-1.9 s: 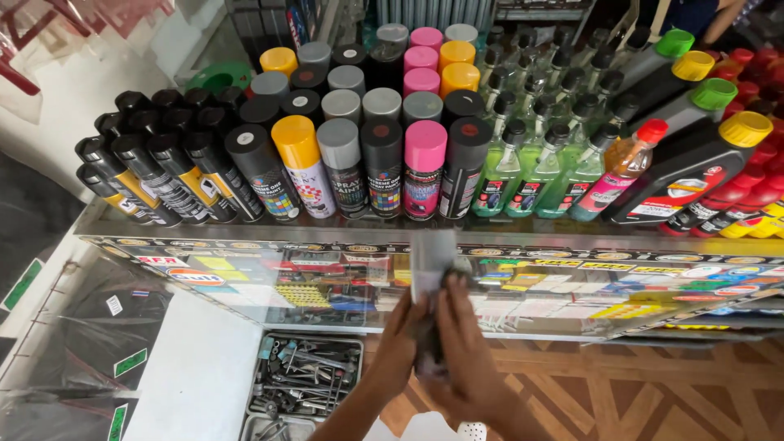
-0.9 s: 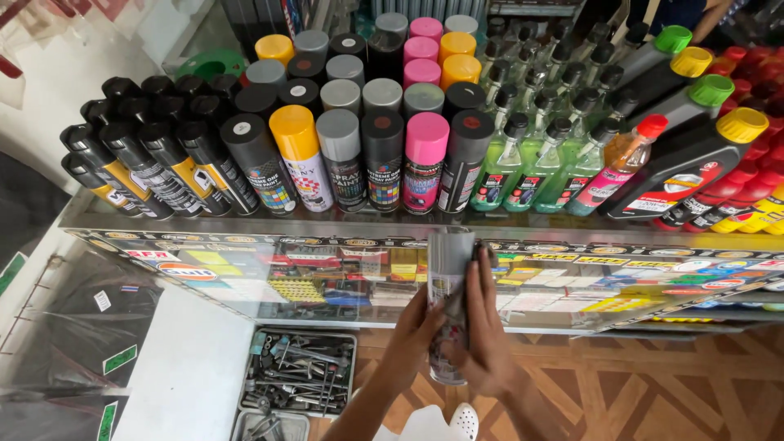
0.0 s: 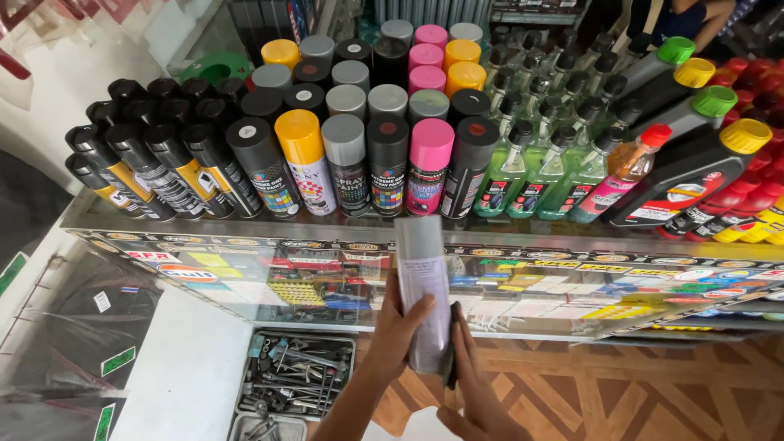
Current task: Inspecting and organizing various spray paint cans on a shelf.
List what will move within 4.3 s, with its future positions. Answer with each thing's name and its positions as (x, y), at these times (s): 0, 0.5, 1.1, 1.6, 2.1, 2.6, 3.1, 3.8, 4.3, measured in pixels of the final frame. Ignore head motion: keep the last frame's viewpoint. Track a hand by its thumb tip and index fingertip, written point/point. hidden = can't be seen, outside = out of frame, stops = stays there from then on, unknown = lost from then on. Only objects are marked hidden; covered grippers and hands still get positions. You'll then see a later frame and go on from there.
silver-capped Bosny spray paint can: (424, 294) (430, 293) (423, 279) (444, 289) (447, 307) (415, 286) (415, 279) (482, 309) (464, 309)
small dark wiping cloth: (453, 343) (444, 345) (437, 336) (456, 313) (466, 298) (459, 310) (453, 353) (519, 299) (526, 268)
left hand: (433, 305)/(417, 265) (431, 307)/(424, 273) (429, 295)/(426, 261) (436, 304)/(445, 280) (443, 309)/(452, 288) (436, 303)/(425, 278) (442, 302)/(417, 269) (495, 341)/(478, 286) (478, 345)/(463, 292)
right hand: (436, 400)/(450, 322) (423, 403)/(442, 330) (417, 395)/(436, 319) (431, 371)/(452, 297) (447, 356)/(465, 274) (457, 352)/(455, 294) (488, 381)/(441, 332) (497, 353)/(516, 270) (466, 366)/(503, 281)

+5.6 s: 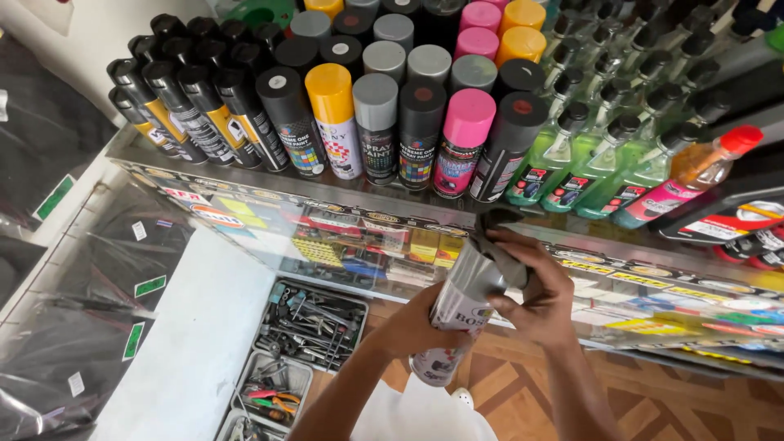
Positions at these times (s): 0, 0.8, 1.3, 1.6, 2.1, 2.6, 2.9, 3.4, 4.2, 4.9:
silver-capped Bosny spray paint can: (463, 306) (473, 301) (533, 271) (589, 105) outside outside outside (431, 15) (431, 35) (431, 35)
small dark wiping cloth: (502, 243) (551, 319) (616, 269) (768, 34) outside outside outside outside outside (445, 5)
left hand: (466, 344)/(469, 300) (479, 319)/(477, 281) (540, 309)/(537, 256) (554, 194)/(580, 97) outside (436, 11)/outside (422, 20)/outside (426, 24)/outside (418, 7)/outside (423, 48)/(425, 53)
right hand: (482, 300)/(497, 247) (565, 318)/(548, 303) (619, 278)/(598, 225) (669, 114)/outside outside outside outside (445, 40)/(433, 5) (456, 18)/outside (457, 33)/(429, 9)

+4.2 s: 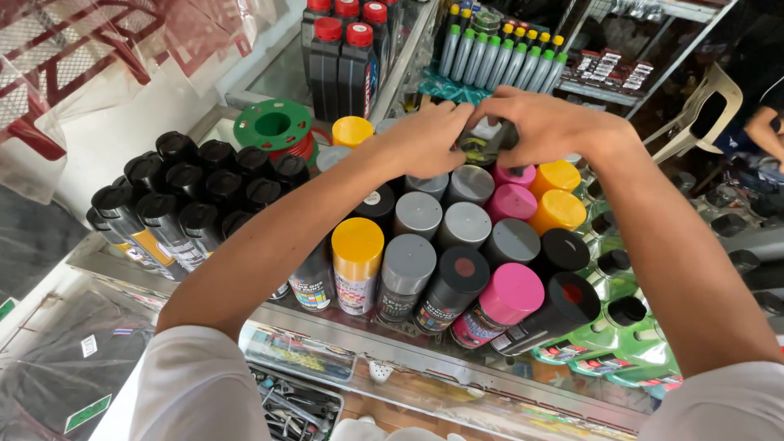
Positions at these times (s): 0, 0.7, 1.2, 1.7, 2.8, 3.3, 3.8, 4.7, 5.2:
glossy black spray paint can: hidden (482, 160) (493, 121) (516, 71) (496, 362) outside outside outside outside
small dark wiping cloth: (488, 141) (486, 152) (526, 88) (584, 49) (583, 379) outside outside outside outside
left hand: (459, 153)/(467, 125) (460, 192)/(460, 194) (458, 203)/(465, 193) (512, 141)/(482, 95) (523, 389)/(488, 328) outside outside outside/(483, 432) outside
right hand: (503, 175)/(479, 136) (499, 183)/(467, 151) (512, 130)/(477, 88) (568, 49)/outside (596, 406)/(601, 369) outside outside outside outside

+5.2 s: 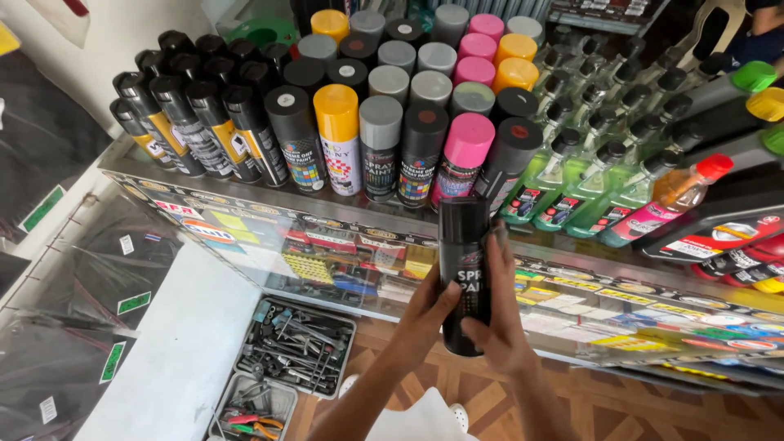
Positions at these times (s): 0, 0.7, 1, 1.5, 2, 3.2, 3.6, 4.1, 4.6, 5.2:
glossy black spray paint can: (466, 277) (464, 271) (469, 286) (453, 278) (444, 276) (463, 298) (442, 270) (457, 281) (462, 287) (464, 289)
small dark wiping cloth: (499, 239) (489, 279) (496, 303) (483, 306) (476, 333) (492, 304) (455, 332) (488, 280) (490, 288) (491, 286)
left hand: (454, 286)/(461, 257) (453, 287)/(453, 255) (466, 301)/(461, 267) (461, 304)/(449, 266) (453, 298)/(444, 266) (464, 316)/(459, 283) (443, 286)/(436, 252) (434, 289)/(438, 266) (456, 294)/(459, 271) (455, 294)/(457, 269)
right hand: (457, 325)/(485, 245) (450, 361)/(471, 286) (470, 361)/(495, 286) (461, 380)/(479, 300) (450, 390)/(466, 313) (465, 384)/(485, 307) (440, 382)/(462, 313) (452, 358)/(481, 284) (465, 362)/(487, 279) (461, 373)/(475, 292)

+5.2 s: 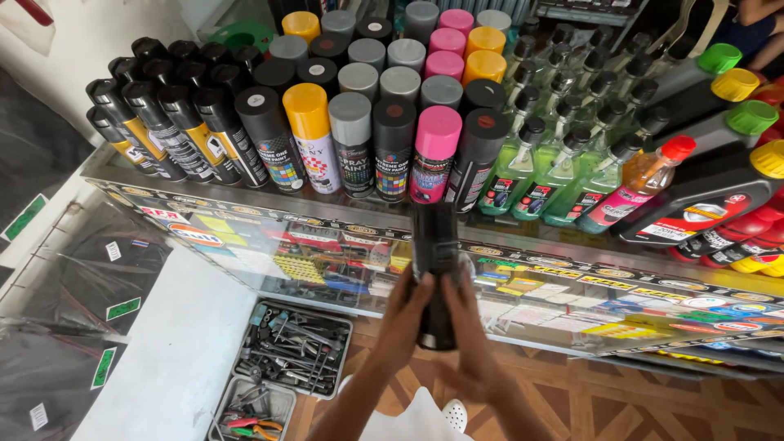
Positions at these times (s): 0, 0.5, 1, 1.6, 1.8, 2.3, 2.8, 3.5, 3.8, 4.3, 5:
glossy black spray paint can: (436, 277) (430, 290) (414, 287) (409, 286) (405, 282) (468, 332) (451, 325) (457, 348) (442, 338) (419, 304) (390, 296)
small dark wiping cloth: (461, 272) (453, 282) (451, 347) (457, 356) (447, 361) (476, 258) (490, 262) (483, 304) (476, 293) (453, 311) (426, 358)
left hand: (429, 282)/(432, 258) (437, 294)/(436, 277) (443, 300)/(412, 269) (440, 304)/(414, 272) (436, 300)/(407, 270) (475, 366)/(449, 287) (464, 351)/(432, 291) (459, 387)/(460, 329) (450, 367)/(452, 316) (438, 329)/(424, 281) (422, 315)/(402, 287)
right hand: (434, 359)/(445, 279) (442, 334)/(445, 263) (495, 352)/(433, 310) (504, 369)/(446, 321) (477, 370)/(443, 331) (479, 344)/(494, 254) (470, 323)/(484, 264) (472, 319)/(462, 290) (462, 307)/(469, 276) (448, 353)/(446, 304) (447, 356)/(428, 339)

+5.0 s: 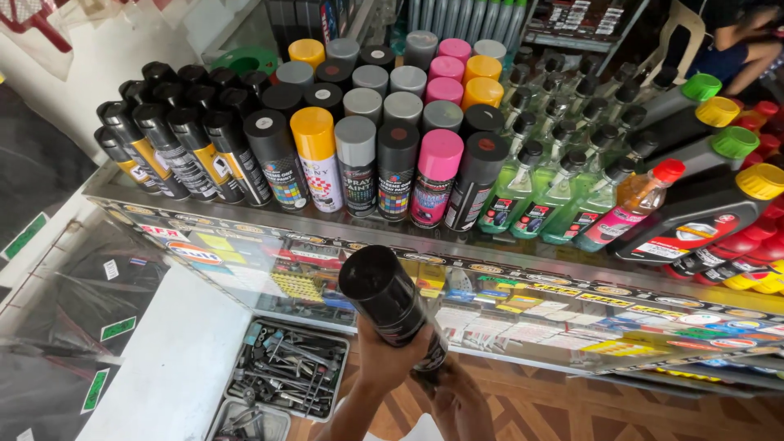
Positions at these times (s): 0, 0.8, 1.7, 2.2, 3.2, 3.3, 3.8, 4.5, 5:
glossy black spray paint can: (396, 311) (493, 315) (497, 332) (499, 290) (508, 256) (489, 208) outside outside outside
small dark wiping cloth: (429, 375) (508, 251) (602, 298) (547, 340) (595, 227) (599, 190) (528, 41) outside outside
left hand: (427, 331)/(407, 303) (496, 359)/(491, 294) (518, 358)/(498, 310) (526, 306)/(498, 275) (531, 281)/(526, 240) (504, 242)/(499, 206) outside outside outside
right hand: (449, 373)/(431, 355) (548, 289)/(513, 235) (566, 300)/(560, 284) (535, 351)/(525, 304) (548, 237)/(559, 206) (551, 190)/(567, 166) outside outside outside

